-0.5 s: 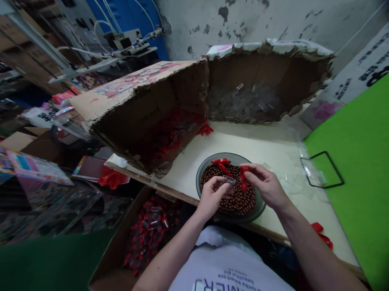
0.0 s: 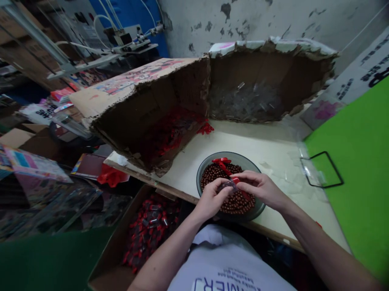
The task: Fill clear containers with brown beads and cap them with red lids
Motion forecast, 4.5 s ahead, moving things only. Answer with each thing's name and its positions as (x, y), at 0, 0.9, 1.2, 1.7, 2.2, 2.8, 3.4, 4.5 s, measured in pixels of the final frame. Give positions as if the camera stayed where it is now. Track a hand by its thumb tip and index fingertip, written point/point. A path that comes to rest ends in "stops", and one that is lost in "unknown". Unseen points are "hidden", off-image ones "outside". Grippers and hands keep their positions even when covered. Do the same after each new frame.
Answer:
clear plastic container: (230, 186) (230, 186) (239, 199) (229, 210) hidden hidden hidden hidden
red plastic lid: (239, 185) (237, 183) (246, 197) (236, 212) hidden hidden hidden hidden
clear plastic container: hidden hidden hidden hidden hidden (256, 183) (239, 177) (232, 170)
left hand: (232, 187)/(234, 187) (230, 182)/(230, 183) (242, 195)/(243, 197) (231, 195)/(225, 211) (153, 203)/(153, 208) (204, 181)/(204, 171) (213, 181)/(216, 174) (236, 180)/(234, 168)
right hand: (236, 184)/(230, 178) (255, 177)/(242, 168) (247, 163)/(225, 164) (231, 178)/(211, 179) (276, 191)/(277, 188) (253, 182)/(252, 177) (239, 179)/(238, 185) (243, 169)/(240, 165)

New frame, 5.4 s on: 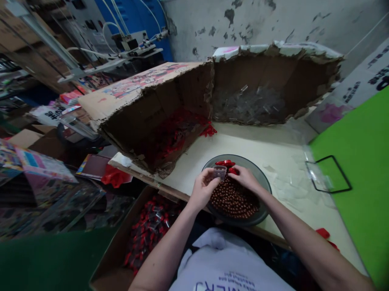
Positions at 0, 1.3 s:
clear plastic container: (220, 172) (229, 186)
red plastic lid: (233, 171) (238, 182)
left hand: (221, 178)/(221, 174) (232, 186)/(234, 183)
right hand: (229, 174)/(229, 172) (235, 188)/(234, 169)

